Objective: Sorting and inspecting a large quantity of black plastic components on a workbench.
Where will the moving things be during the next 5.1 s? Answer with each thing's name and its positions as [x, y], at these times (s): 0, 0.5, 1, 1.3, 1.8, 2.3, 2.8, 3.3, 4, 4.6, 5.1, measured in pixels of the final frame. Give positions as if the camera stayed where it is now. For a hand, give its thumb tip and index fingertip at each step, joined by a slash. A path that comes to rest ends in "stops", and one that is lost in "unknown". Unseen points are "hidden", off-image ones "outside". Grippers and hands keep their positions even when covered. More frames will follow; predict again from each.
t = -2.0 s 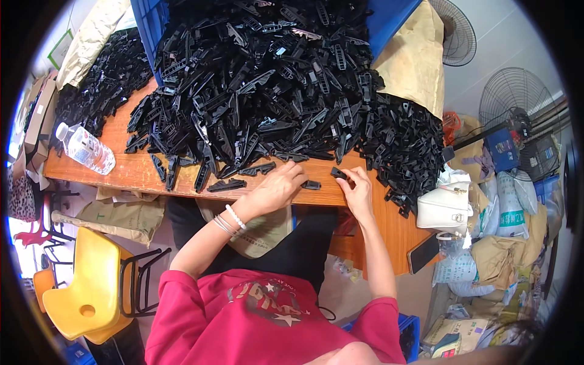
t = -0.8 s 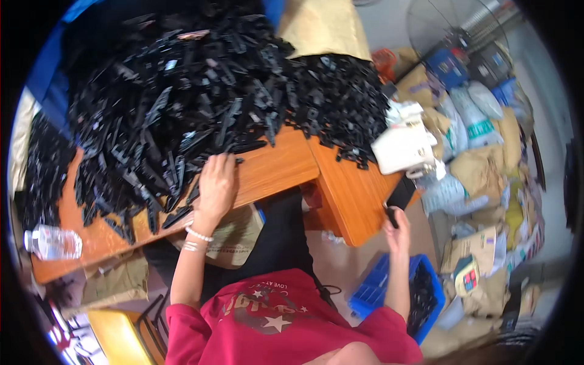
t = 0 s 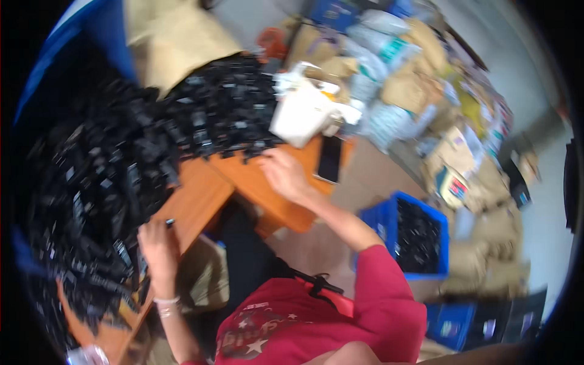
long black plastic clip body: [169, 224] [167, 224] [168, 235] [167, 227] [185, 224] [189, 221] [193, 221] [263, 164] [248, 188] [233, 211] [204, 211]
small black plastic cap: hidden hidden [252, 151] [203, 192] [201, 202] [201, 210] [197, 218] [263, 164] hidden hidden hidden
long black plastic clip body: hidden hidden hidden hidden hidden [166, 199] [166, 199] [179, 200] [172, 226] [180, 226] [186, 225]
small black plastic cap: hidden hidden hidden hidden hidden hidden hidden hidden [248, 155] [201, 193] [190, 220]
left hand: [167, 231]/[164, 225] [173, 232]/[164, 221] [171, 242]/[164, 238] [176, 240]/[166, 231] [180, 233]/[173, 224] [182, 232]/[177, 225] [187, 233]/[181, 226] [179, 207]/[170, 197] [194, 235]/[181, 230] [177, 234]/[170, 229] [181, 234]/[176, 227]
right hand: [269, 166]/[267, 161] [258, 162]/[250, 152] [254, 162]/[250, 148] [207, 196]/[201, 187] [207, 208]/[201, 198] [207, 215]/[199, 205] [205, 221]/[197, 212] [269, 149]/[264, 155] [249, 158]/[251, 146] [206, 197]/[197, 190] [196, 225]/[187, 216]

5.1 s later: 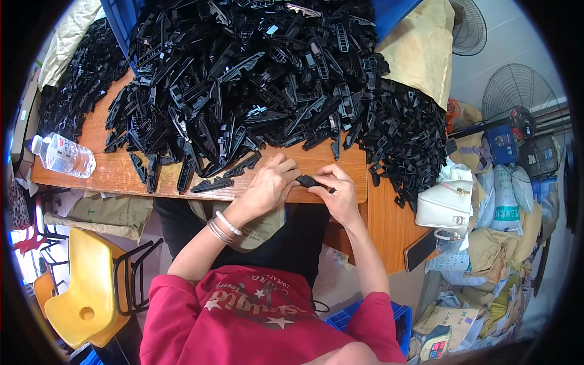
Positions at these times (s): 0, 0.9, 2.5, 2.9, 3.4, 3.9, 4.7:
long black plastic clip body: hidden hidden [303, 187] [306, 186] [309, 191] [376, 193] [353, 180]
small black plastic cap: hidden hidden [310, 189] [314, 188] [314, 192] [376, 193] hidden
long black plastic clip body: hidden hidden [322, 142] [322, 142] [322, 142] [323, 139] [319, 181]
left hand: [295, 183]/[298, 174] [330, 157]/[337, 150] [295, 191]/[298, 182] [297, 191]/[300, 182] [300, 195]/[304, 185] [320, 165]/[321, 147] [309, 181]/[311, 171]
right hand: [312, 190]/[313, 177] [422, 287]/[425, 284] [308, 197]/[312, 181] [313, 195]/[318, 181] [316, 200]/[319, 186] [388, 194]/[382, 188] [335, 174]/[341, 162]

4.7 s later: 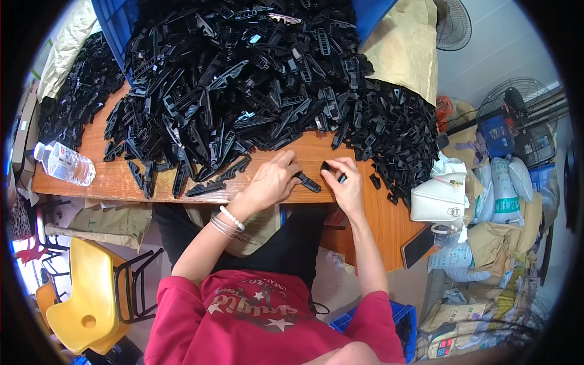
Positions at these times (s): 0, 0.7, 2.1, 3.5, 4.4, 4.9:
long black plastic clip body: [342, 179] [342, 193] hidden hidden hidden hidden
small black plastic cap: [328, 167] [320, 183] hidden hidden hidden hidden
long black plastic clip body: hidden hidden [324, 156] [311, 185] [341, 194] [341, 197]
small black plastic cap: hidden hidden [374, 182] [326, 189] [344, 192] hidden
long black plastic clip body: hidden hidden [325, 146] [325, 146] [314, 147] [303, 169]
left hand: [298, 182]/[299, 172] [298, 183]/[296, 175] [304, 173]/[312, 164] [300, 186]/[304, 178] [302, 158]/[307, 151] [293, 174]/[290, 165]
right hand: [324, 174]/[329, 163] [320, 190]/[322, 177] [372, 183]/[380, 177] [327, 195]/[330, 184] [350, 154]/[345, 149] [325, 164]/[326, 159]

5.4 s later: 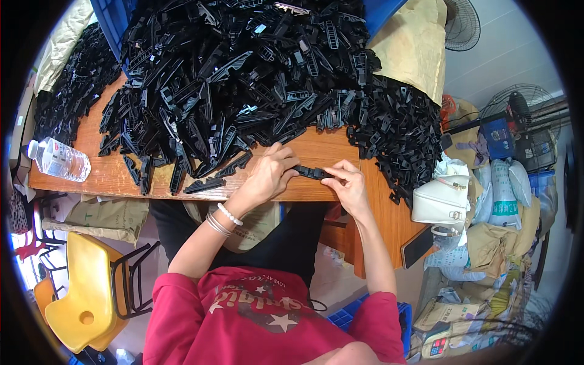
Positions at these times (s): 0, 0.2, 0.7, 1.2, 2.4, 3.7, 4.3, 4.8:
long black plastic clip body: [308, 172] [316, 178] [440, 331] hidden hidden hidden hidden hidden
small black plastic cap: [321, 174] [323, 180] [440, 331] hidden hidden hidden hidden hidden
small black plastic cap: hidden hidden hidden hidden hidden [322, 187] [262, 195] [268, 195]
left hand: [296, 173]/[297, 165] [308, 183]/[308, 168] [307, 179]/[301, 164] [331, 199]/[339, 187] [326, 210]/[338, 195] [215, 183]/[221, 164] [231, 208]/[234, 195] [237, 199]/[233, 185]
right hand: [319, 182]/[320, 171] [324, 190]/[326, 177] [423, 333]/[427, 334] [378, 130]/[393, 114] [360, 190]/[371, 174] [327, 196]/[327, 182] [265, 202]/[266, 189] [270, 202]/[273, 188]

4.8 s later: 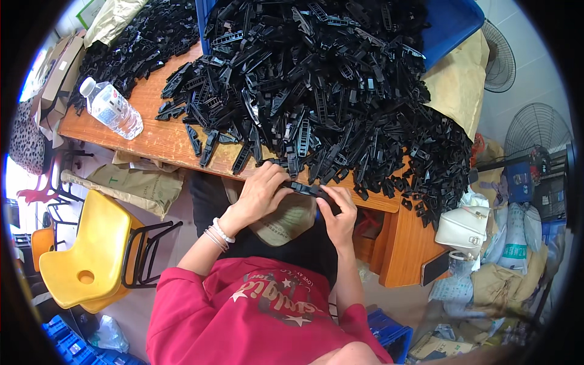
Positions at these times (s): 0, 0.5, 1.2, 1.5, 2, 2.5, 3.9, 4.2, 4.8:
long black plastic clip body: [300, 188] [302, 193] [378, 219] [368, 202] [363, 219] hidden hidden hidden hidden
small black plastic cap: [318, 193] [308, 195] [378, 219] hidden hidden hidden hidden hidden hidden
long black plastic clip body: hidden hidden hidden hidden [328, 175] [327, 188] hidden hidden hidden
left hand: [289, 191]/[288, 177] [292, 194]/[295, 184] [299, 195]/[292, 192] [330, 190]/[329, 179] [327, 183]/[325, 174] [313, 190]/[316, 179] [311, 186]/[315, 178] [311, 185]/[315, 178] [297, 165]/[300, 161]
right hand: [319, 200]/[325, 187] [308, 204]/[311, 189] [386, 204]/[383, 201] [354, 197]/[365, 190] [373, 196]/[367, 187] [352, 198]/[353, 185] [390, 334]/[389, 335] outside [371, 342]/[371, 342]

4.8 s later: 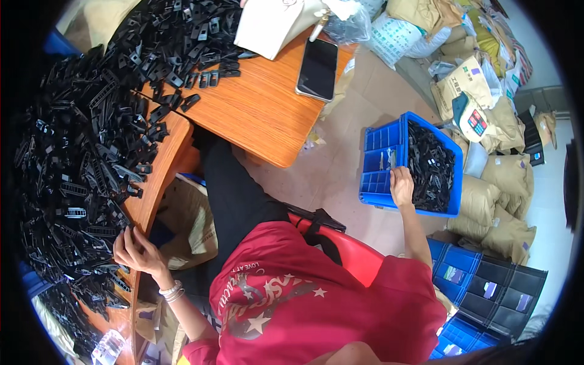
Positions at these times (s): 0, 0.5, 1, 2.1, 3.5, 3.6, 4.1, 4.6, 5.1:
long black plastic clip body: hidden [126, 216] [128, 201] [153, 202] hidden hidden [160, 186] [173, 180] hidden
long black plastic clip body: hidden hidden hidden hidden [137, 250] [138, 248] [134, 242] [148, 227] [148, 220]
small black plastic cap: hidden hidden hidden hidden [143, 179] [145, 177] [148, 185] [157, 188] [147, 194]
left hand: [132, 228]/[126, 228] [143, 228]/[130, 228] [141, 208]/[128, 213] [154, 210]/[139, 204] [150, 259]/[137, 259] [151, 258]/[139, 258] [158, 260]/[141, 246] [151, 230]/[135, 229] [152, 226]/[137, 226]
right hand: [392, 172]/[393, 171] [241, 130]/[231, 124] [202, 93]/[196, 82] [167, 201]/[155, 188] [147, 180]/[148, 173] [148, 180]/[149, 173] [151, 195]/[141, 184] [163, 189]/[155, 179] [153, 194]/[142, 185]

